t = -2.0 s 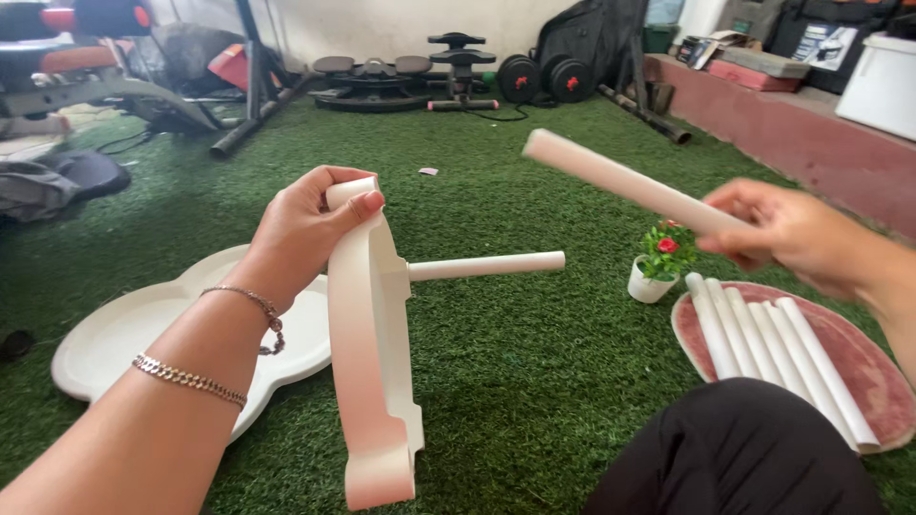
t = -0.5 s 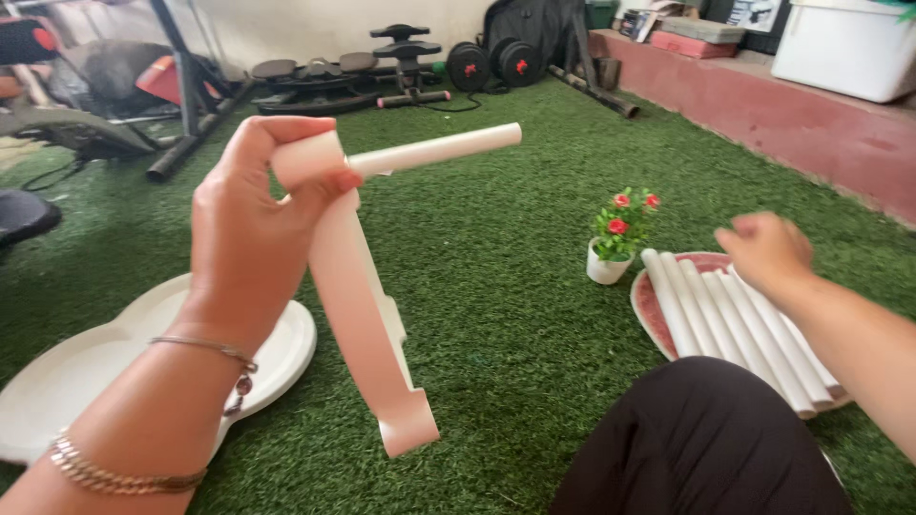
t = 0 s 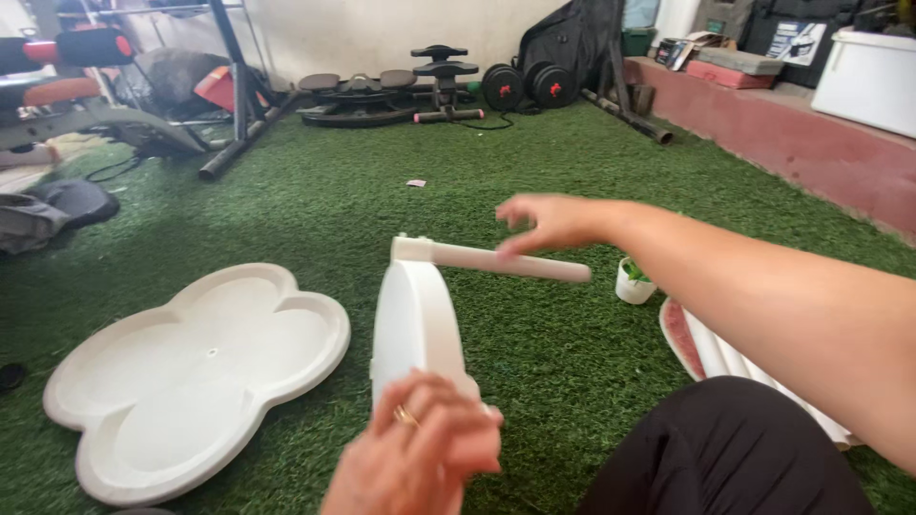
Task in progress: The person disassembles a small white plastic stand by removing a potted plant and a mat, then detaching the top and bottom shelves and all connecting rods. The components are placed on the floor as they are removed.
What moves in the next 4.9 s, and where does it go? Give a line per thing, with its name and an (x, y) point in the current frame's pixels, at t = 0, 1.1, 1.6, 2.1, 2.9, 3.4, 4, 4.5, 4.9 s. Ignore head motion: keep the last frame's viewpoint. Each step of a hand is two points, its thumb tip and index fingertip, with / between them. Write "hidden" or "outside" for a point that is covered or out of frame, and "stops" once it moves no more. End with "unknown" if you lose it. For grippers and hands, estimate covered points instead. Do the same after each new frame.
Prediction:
round white plastic shelf: (418, 343) (346, 350) (354, 319) (375, 309) (398, 312) (437, 316) (485, 316) (467, 329) (457, 339)
white plastic rod: (511, 263) (545, 157) (639, 207) (740, 255) (905, 392) (865, 371) (842, 360) stops
left hand: (489, 455)/(483, 410) (290, 217)/(288, 199) (311, 209)/(307, 180) (379, 234)/(341, 165) (418, 248)/(390, 187) (477, 251)/(456, 200) (553, 288)/(562, 242) (371, 400)/(353, 372) (359, 488)/(356, 463)
right hand: (500, 259)/(497, 215) (537, 180)/(553, 150) (590, 210)/(619, 205) (721, 214)/(727, 199) (889, 386)/(895, 378) (852, 349)/(868, 363) (533, 302)/(526, 294) (522, 333)/(525, 346) (520, 383)/(537, 396)

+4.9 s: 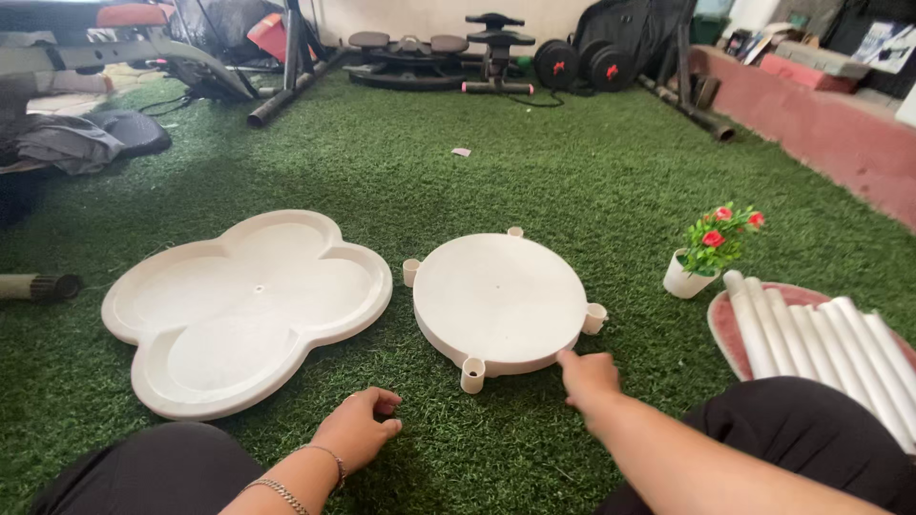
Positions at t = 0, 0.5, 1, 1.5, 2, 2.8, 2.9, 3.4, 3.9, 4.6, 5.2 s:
round white plastic shelf: (499, 300) (505, 272) (509, 295) (465, 280) (471, 276) (475, 290) (473, 289) (462, 281) (465, 278) (472, 287) (467, 311)
white plastic rod: (893, 351) (893, 351) (893, 351) (893, 351) (893, 351) (893, 351) (893, 351) (893, 351) (893, 351) (821, 196) (698, 328)
white plastic rod: (750, 326) (750, 326) (750, 326) (750, 326) (772, 328) (653, 224) (710, 230) (837, 341) (719, 373) stops
left hand: (398, 425)/(394, 403) (461, 366)/(434, 301) (560, 276)/(523, 224) (471, 226)/(441, 191) (469, 250)/(418, 175) (465, 327)/(420, 217) (465, 321)/(413, 218) (458, 283)/(414, 195) (447, 264)/(423, 194) (465, 306)/(430, 215) (453, 374)/(413, 262)
right hand: (559, 350)/(572, 365) (545, 283)/(544, 284) (541, 210)/(525, 210) (735, 327)/(753, 298) (750, 319)/(762, 317) (685, 226)/(673, 232) (721, 231)/(708, 240) (801, 361)/(803, 365) outside (783, 237)/(777, 251) (683, 338)/(700, 332)

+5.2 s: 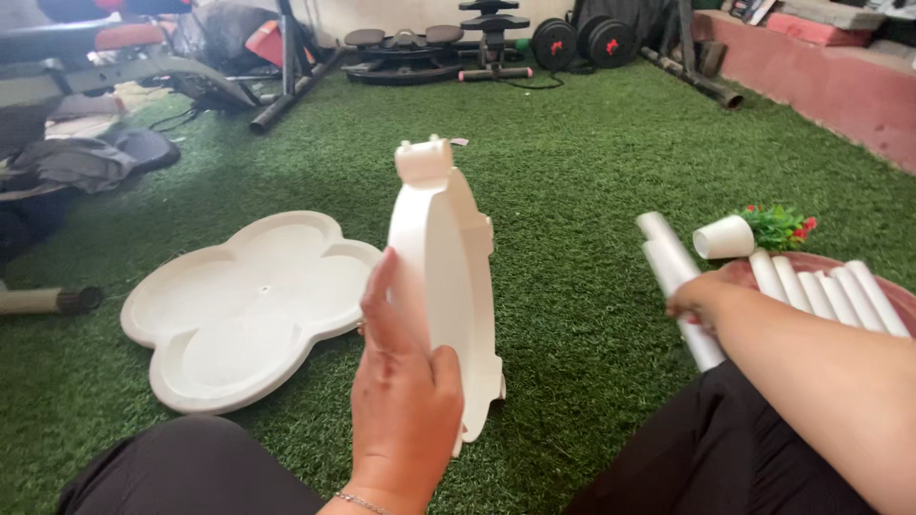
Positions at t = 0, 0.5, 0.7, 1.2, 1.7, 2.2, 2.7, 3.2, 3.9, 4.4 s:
round white plastic shelf: (444, 293) (465, 278) (480, 308) (436, 317) (431, 288) (430, 287) (430, 292) (434, 292) (447, 283) (442, 246)
white plastic rod: (684, 300) (586, 101) (511, 125) (567, 173) (587, 237) (562, 216) (536, 244) (540, 243) (571, 202) (550, 125)
left hand: (429, 352)/(381, 247) (468, 373)/(419, 263) (525, 369)/(452, 260) (456, 210)/(417, 150) (445, 218)/(409, 150) (444, 223)/(411, 148) (441, 231)/(413, 156) (426, 193)/(439, 171) (454, 193)/(434, 131) (431, 239)/(405, 242)
right hand: (675, 313)/(691, 306) (571, 157)/(551, 142) (508, 136)/(483, 143) (606, 158)/(589, 198) (628, 230)/(603, 249) (632, 249)/(623, 198) (625, 245)/(601, 185) (601, 241)/(585, 191) (606, 218)/(601, 176) (581, 136)/(576, 111)

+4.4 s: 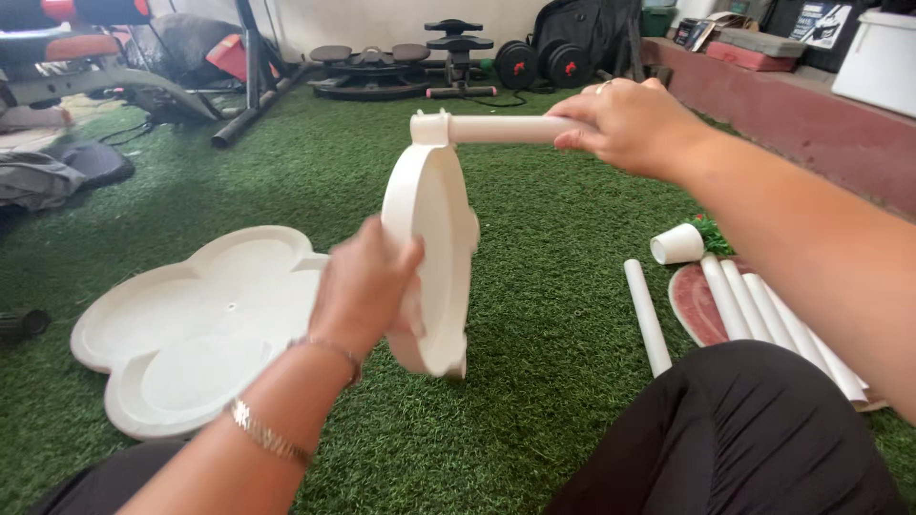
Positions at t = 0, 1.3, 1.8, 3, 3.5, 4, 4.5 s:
round white plastic shelf: (428, 250) (415, 295) (407, 265) (410, 260) (405, 262) (397, 264) (394, 263)
white plastic rod: (537, 130) (534, 182) (464, 144) (502, 163) (498, 163) (491, 163) (491, 165)
white plastic rod: (647, 318) (684, 243) (690, 173) (571, 230) (533, 234) (514, 207) (517, 214)
left hand: (418, 242)/(391, 246) (419, 306)/(434, 240) (386, 189)/(369, 160) (415, 220)/(417, 192) (406, 224)/(409, 194) (395, 227)/(397, 202) (393, 231)/(396, 202)
right hand: (561, 146)/(556, 122) (688, 253)/(666, 262) (728, 208)/(664, 198) (598, 255)/(585, 230) (560, 258)/(546, 231) (546, 220)/(529, 192) (529, 208)/(519, 241)

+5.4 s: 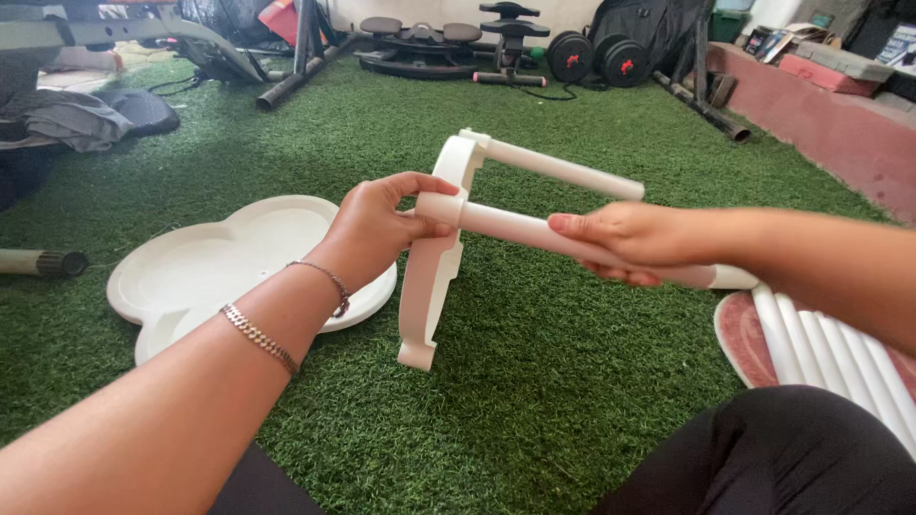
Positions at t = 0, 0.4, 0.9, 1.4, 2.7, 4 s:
round white plastic shelf: (438, 250) (435, 251) (432, 251) (434, 252) (439, 196) (432, 255)
white plastic rod: (565, 170) (537, 161) (540, 156) (515, 145) (566, 167) (536, 284)
white plastic rod: (590, 246) (561, 198) (578, 210) (550, 188) (604, 89) (553, 152)
left hand: (448, 229)/(453, 196) (441, 214)/(444, 184) (439, 217)/(442, 185) (436, 210)/(433, 179) (472, 300)/(380, 221) (456, 142)/(422, 120)
right hand: (554, 229)/(585, 265) (562, 226)/(573, 217) (559, 247)/(580, 236) (546, 221)/(565, 215) (597, 128)/(596, 131) (816, 381)/(854, 383)

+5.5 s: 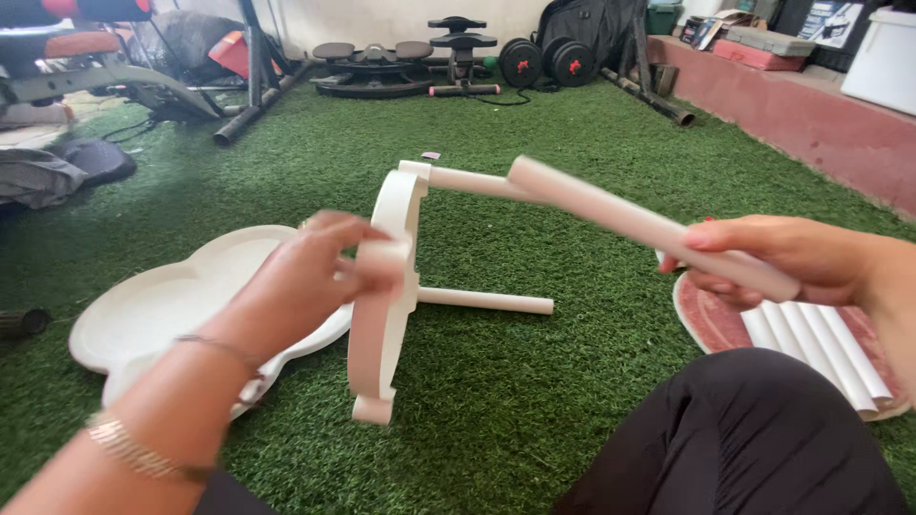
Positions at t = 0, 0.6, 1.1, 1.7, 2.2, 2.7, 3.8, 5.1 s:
round white plastic shelf: (386, 293) (418, 264) (422, 269) (409, 272) (415, 271) (417, 271) (408, 267) (407, 271)
white plastic rod: (485, 300) (492, 279) (501, 284) (504, 282) (502, 283) (490, 279) stops
white plastic rod: (501, 186) (506, 158) (516, 165) (513, 165) (515, 167) (510, 174) (512, 170) (498, 175)
white plastic rod: (653, 229) (582, 213) (574, 218) (553, 214) (563, 210) (576, 222) (541, 224) (564, 253)
left hand: (382, 285)/(382, 242) (420, 202)/(413, 169) (425, 218)/(422, 187) (410, 238)/(411, 201) (417, 229)/(420, 199) (431, 239)/(431, 206) (426, 230)/(426, 195) (429, 242)/(428, 211)
right hand: (687, 236)/(673, 276) (619, 222)/(602, 246) (607, 223)/(604, 246) (575, 218)/(583, 236) (570, 200)/(598, 239) (561, 204)/(616, 240) (497, 233)/(513, 236) (480, 266)/(502, 246)

